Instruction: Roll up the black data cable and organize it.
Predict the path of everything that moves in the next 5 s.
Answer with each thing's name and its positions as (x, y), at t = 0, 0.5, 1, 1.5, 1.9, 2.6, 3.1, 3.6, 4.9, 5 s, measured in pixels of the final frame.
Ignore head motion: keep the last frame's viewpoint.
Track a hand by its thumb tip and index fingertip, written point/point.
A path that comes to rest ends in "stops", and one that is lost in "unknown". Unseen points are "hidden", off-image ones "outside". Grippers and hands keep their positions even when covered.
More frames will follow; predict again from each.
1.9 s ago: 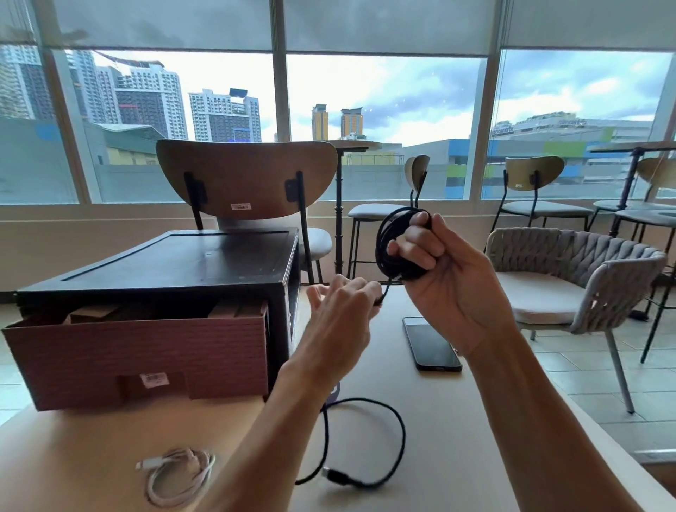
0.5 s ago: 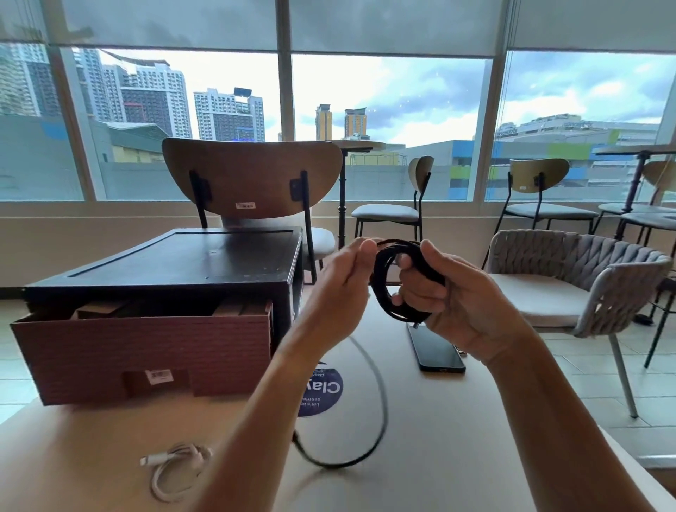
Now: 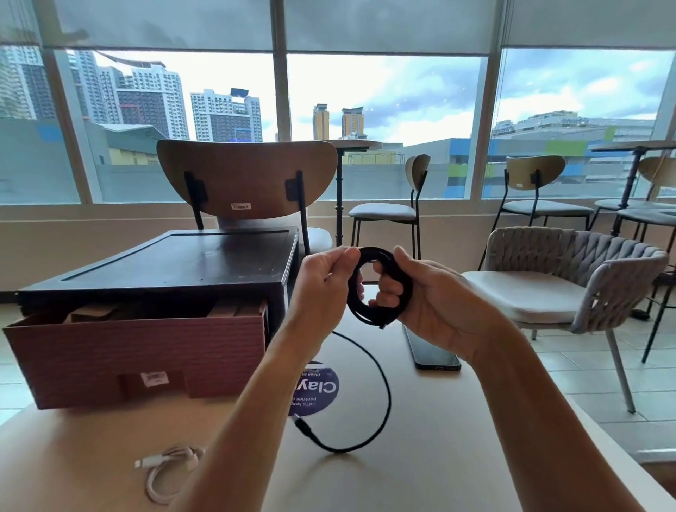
black data cable: (378, 286) (381, 296) (379, 281) (366, 312) (365, 301) (391, 272) (439, 247) (411, 260) (395, 279) (387, 284)
left hand: (350, 249)/(362, 278) (366, 254)/(385, 255) (358, 261)/(381, 261) (359, 282)/(377, 278) (346, 268)/(368, 273) (338, 280)/(350, 290) (333, 365)/(334, 376) (310, 287)/(323, 284) (291, 259)/(299, 233) (302, 261)/(314, 239)
right hand: (394, 246)/(370, 270) (379, 257)/(372, 273) (396, 249)/(378, 263) (375, 285)/(368, 303) (381, 271)/(365, 292) (411, 247)/(402, 269) (469, 234)/(448, 247) (433, 240)/(419, 260) (406, 263)/(393, 277) (399, 267)/(390, 282)

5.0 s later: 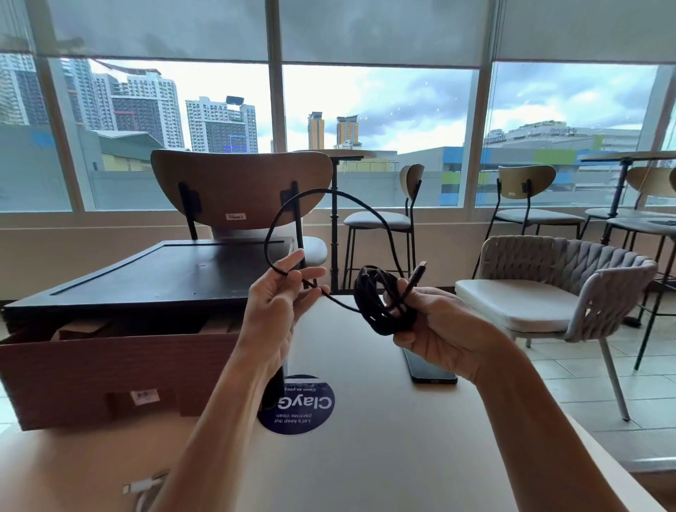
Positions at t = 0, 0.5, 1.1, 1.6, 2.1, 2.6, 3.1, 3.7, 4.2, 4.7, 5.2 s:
black data cable: (382, 300) (385, 286) (405, 276) (430, 258) (375, 282) (373, 283) (376, 287) (374, 295) (367, 297) (313, 279) (305, 286)
left hand: (296, 276)/(308, 254) (379, 286)/(387, 302) (394, 355)/(397, 336) (348, 447)/(357, 433) (352, 253)/(357, 238) (362, 274)/(378, 263) (356, 264)/(377, 279) (350, 268)/(372, 265) (347, 260)/(369, 265) (279, 253)/(303, 258) (277, 255)/(299, 262)
right hand: (394, 283)/(385, 298) (407, 265)/(401, 282) (428, 256)/(418, 276) (461, 247)/(440, 262) (396, 255)/(384, 281) (396, 254)/(386, 281) (397, 259)/(385, 283) (385, 262)/(375, 287) (377, 266)/(370, 293) (348, 333)/(338, 278) (407, 255)/(387, 276)

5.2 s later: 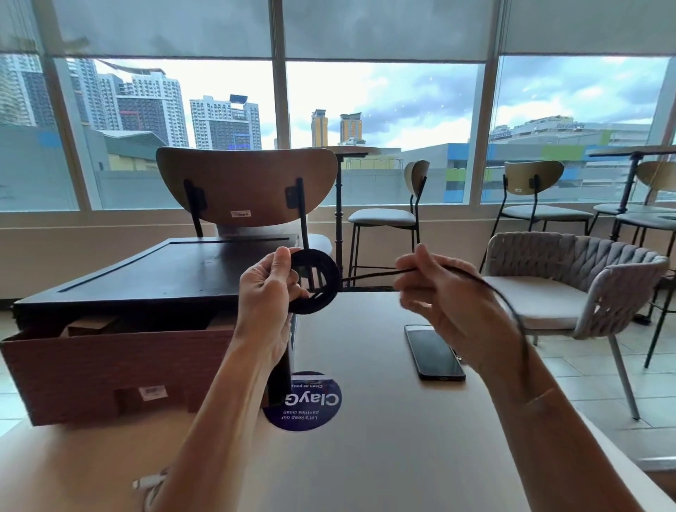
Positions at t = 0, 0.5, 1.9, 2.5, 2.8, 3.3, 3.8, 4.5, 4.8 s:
black data cable: (312, 281) (339, 298) (373, 306) (369, 315) (379, 317) (388, 314) (386, 318) (388, 322) (396, 323)
left hand: (284, 250)/(306, 257) (320, 259)/(341, 268) (351, 266)/(377, 270) (356, 276)/(362, 281) (359, 281)/(359, 280) (353, 285)/(373, 301) (357, 289)/(365, 286) (371, 294)/(381, 307) (399, 312)/(385, 291)
right hand: (416, 250)/(396, 271) (439, 262)/(432, 259) (376, 312)/(370, 313) (385, 298)/(367, 289) (388, 299)/(373, 293) (396, 291)/(382, 289) (394, 289)/(379, 293) (393, 289)/(377, 293) (401, 290)/(384, 295)

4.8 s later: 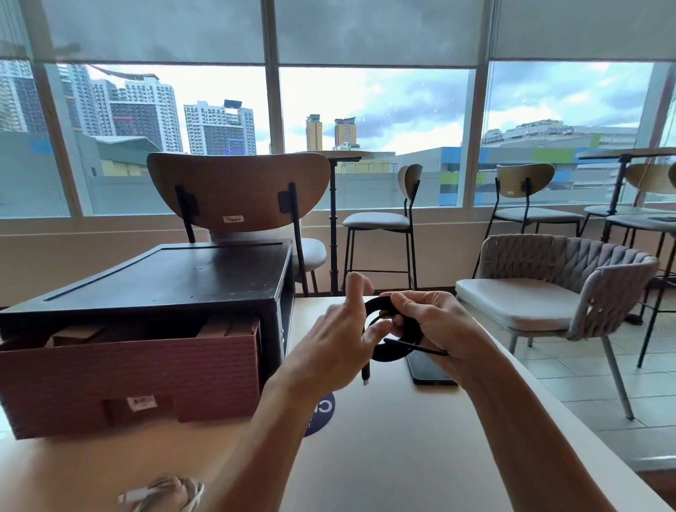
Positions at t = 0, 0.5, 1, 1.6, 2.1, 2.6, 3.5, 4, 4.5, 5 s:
black data cable: (388, 328) (390, 332) (391, 333) (404, 328) (395, 317) (384, 322) (375, 299) (404, 268) (382, 282) (376, 294)
left hand: (390, 317)/(376, 296) (375, 310)/(369, 318) (317, 277)/(330, 290) (217, 271)/(235, 273) (367, 289)/(380, 308) (374, 311)/(380, 303) (346, 304)/(355, 288) (334, 305)/(333, 317) (327, 282)/(342, 286) (349, 285)/(367, 283)
right hand: (393, 295)/(375, 300) (392, 298)/(376, 304) (393, 301)/(380, 310) (405, 295)/(389, 303) (402, 284)/(385, 291) (390, 286)/(370, 295) (396, 277)/(369, 280) (424, 257)/(400, 254) (402, 263)/(380, 268) (396, 275)/(380, 275)

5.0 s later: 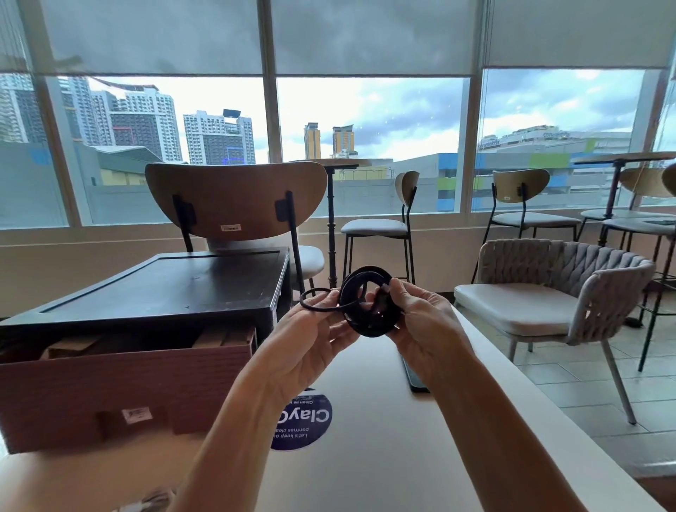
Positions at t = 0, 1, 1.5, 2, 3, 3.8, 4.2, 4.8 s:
black data cable: (371, 302) (355, 288) (361, 297) (339, 304) (327, 314) (354, 345) (354, 334) (377, 321)
left hand: (343, 294)/(361, 291) (347, 294)/(357, 289) (352, 324)/(324, 273) (325, 292)/(336, 302) (321, 279)/(333, 290) (352, 294)/(357, 321) (338, 286)/(346, 300) (359, 302)/(366, 294)
right hand: (390, 283)/(375, 283) (351, 294)/(346, 283) (361, 295)/(359, 295) (350, 300)/(344, 297) (395, 289)/(380, 294) (393, 302)/(396, 308) (374, 295)/(353, 315) (392, 289)/(373, 302)

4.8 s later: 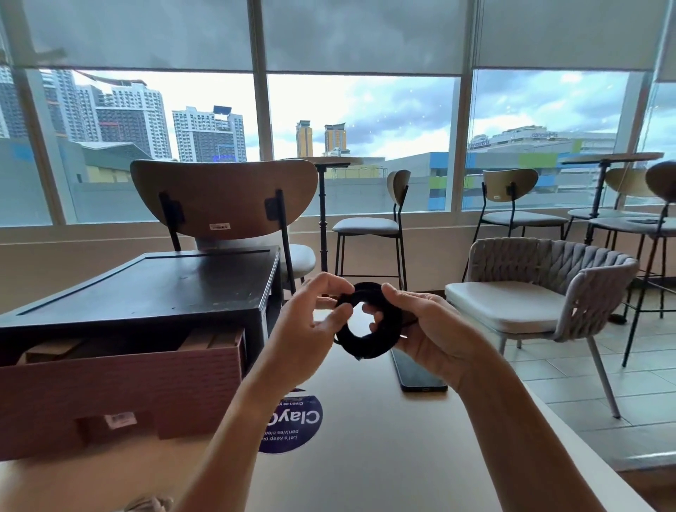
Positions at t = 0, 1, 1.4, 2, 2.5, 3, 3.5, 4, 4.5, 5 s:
black data cable: (367, 321) (361, 333) (357, 330) (378, 324) (359, 309) (357, 317) (380, 304) (350, 304) (365, 312) (355, 314)
left hand: (349, 302)/(356, 294) (362, 312)/(360, 310) (343, 307)/(344, 310) (324, 294)/(333, 300) (354, 307)/(345, 289) (360, 306)/(354, 293) (324, 284)/(323, 295) (341, 296)/(334, 292) (328, 291)/(324, 284) (342, 320)/(343, 283)
right hand: (382, 289)/(363, 302) (376, 291)/(357, 305) (365, 309)/(359, 305) (394, 303)/(382, 300) (379, 293)/(366, 290) (371, 301)/(352, 294) (402, 292)/(386, 280) (350, 301)/(346, 283) (373, 304)/(369, 293) (362, 297)/(357, 289)

